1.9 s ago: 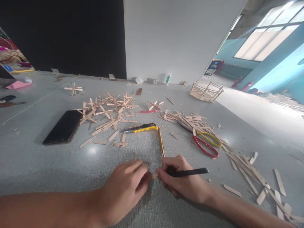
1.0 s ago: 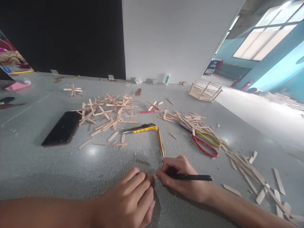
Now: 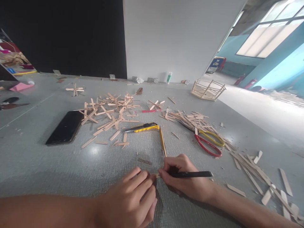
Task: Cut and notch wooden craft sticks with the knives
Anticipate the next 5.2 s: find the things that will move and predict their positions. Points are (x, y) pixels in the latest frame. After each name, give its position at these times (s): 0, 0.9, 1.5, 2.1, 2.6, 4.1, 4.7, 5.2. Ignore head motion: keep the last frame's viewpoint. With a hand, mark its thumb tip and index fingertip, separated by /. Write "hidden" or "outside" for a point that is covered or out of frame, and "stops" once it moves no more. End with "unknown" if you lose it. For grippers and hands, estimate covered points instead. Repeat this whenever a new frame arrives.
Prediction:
right hand: (157, 175)/(171, 181) (157, 174)/(172, 180) (157, 172)/(172, 179) (159, 170)/(174, 178) (160, 169)/(175, 178) (161, 170)/(176, 178) (160, 169)/(177, 177) (158, 174)/(171, 182)

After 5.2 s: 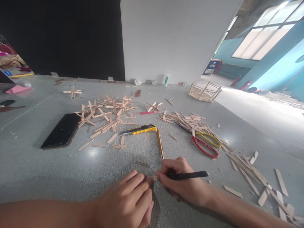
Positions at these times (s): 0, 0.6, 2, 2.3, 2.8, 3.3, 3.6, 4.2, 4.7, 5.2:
black pen: (184, 176) (184, 176) (184, 168) (184, 169) (184, 169) (184, 169) (184, 168) (187, 162) stops
wooden craft stick with pen marks: (155, 179) (155, 178) (156, 178) (156, 178) (156, 178) (156, 178) (156, 178) (153, 194) stops
left hand: (151, 201)/(155, 194) (152, 201)/(154, 193) (152, 201)/(154, 193) (151, 201)/(154, 194) (152, 202)/(155, 193) (151, 201)/(154, 192) (151, 200)/(155, 193) (141, 179)/(158, 177) (134, 170)/(142, 152) (142, 182)/(155, 179)
right hand: (155, 176)/(168, 185) (157, 174)/(171, 182) (159, 170)/(171, 177) (158, 170)/(171, 178) (159, 170)/(173, 179) (158, 171)/(172, 179) (158, 171)/(172, 179) (159, 162)/(171, 169) (159, 160)/(171, 167) (159, 160)/(170, 167)

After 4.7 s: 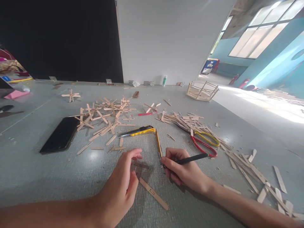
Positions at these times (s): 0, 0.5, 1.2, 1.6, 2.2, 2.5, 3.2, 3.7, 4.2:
black pen: (186, 160) (186, 161) (186, 161) (187, 169) (194, 175) (181, 178) (180, 175) stops
wooden craft stick with pen marks: (153, 193) (153, 194) (153, 193) (148, 195) (149, 183) (150, 179) stops
left hand: (133, 172)/(140, 154) (141, 184)/(154, 180) (144, 191)/(151, 189) (141, 180)/(154, 186) (145, 202)/(158, 181) (152, 198)/(155, 172) (150, 190)/(157, 169) (150, 192)/(156, 167) (148, 191)/(154, 167)
right hand: (158, 161)/(169, 168) (158, 161)/(169, 168) (158, 161)/(169, 168) (156, 173)/(170, 177) (162, 175)/(170, 179) (152, 176)/(163, 184) (152, 173)/(163, 181) stops

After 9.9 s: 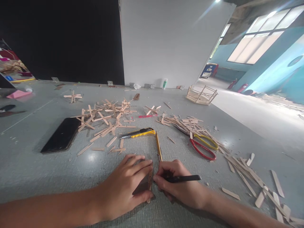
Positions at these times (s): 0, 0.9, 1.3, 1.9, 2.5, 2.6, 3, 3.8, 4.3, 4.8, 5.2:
black pen: (178, 179) (178, 179) (178, 179) (180, 176) (167, 154) (163, 149) (159, 142) (161, 140) (171, 140) stops
wooden craft stick with pen marks: (151, 181) (150, 181) (150, 181) (147, 171) (147, 172) (147, 172) (148, 169) (146, 172) stops
yellow and black utility knife: (139, 133) (139, 133) (139, 133) (139, 133) (139, 133) (139, 133) (139, 133) (139, 133) (139, 133) (139, 139) (143, 152)
yellow pencil: (159, 148) (159, 148) (159, 148) (159, 148) (159, 148) (159, 148) (159, 148) (159, 145) (167, 140) stops
left hand: (148, 191)/(155, 170) (149, 191)/(156, 170) (150, 192)/(156, 171) (137, 178)/(153, 164) (138, 175)/(152, 167) (138, 174)/(152, 167) (141, 172)/(152, 166) (141, 173)/(155, 165) (129, 147)/(137, 138) (133, 150)/(138, 146) (131, 152)/(141, 147)
right hand: (152, 178)/(163, 185) (152, 177)/(162, 185) (152, 178)/(163, 184) (155, 167)/(157, 173) (176, 147)/(167, 139) (176, 144)/(169, 135) (173, 146)/(166, 133) (167, 160)/(155, 163) (172, 155)/(161, 156) (170, 154)/(160, 156) (164, 149)/(159, 156)

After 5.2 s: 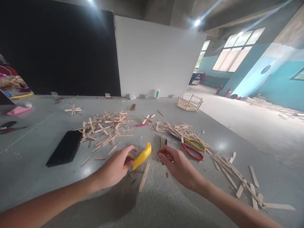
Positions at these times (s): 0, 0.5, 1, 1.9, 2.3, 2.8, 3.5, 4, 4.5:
wooden craft stick with pen marks: (144, 177) (140, 177) (148, 177) (147, 172) (150, 175) stops
yellow and black utility knife: (141, 158) (154, 174) (167, 156) (178, 166) (171, 179) (177, 173) stops
left hand: (130, 160)/(139, 154) (138, 162)/(149, 162) (143, 166)/(146, 168) (147, 196)/(151, 183) (146, 202)/(156, 179) (145, 199)/(155, 180) (144, 196)/(156, 180) stops
right hand: (159, 154)/(155, 160) (150, 172)/(162, 178) (167, 149)/(166, 153) (165, 163)/(158, 162) (155, 169)/(150, 166) (154, 168)/(154, 170) stops

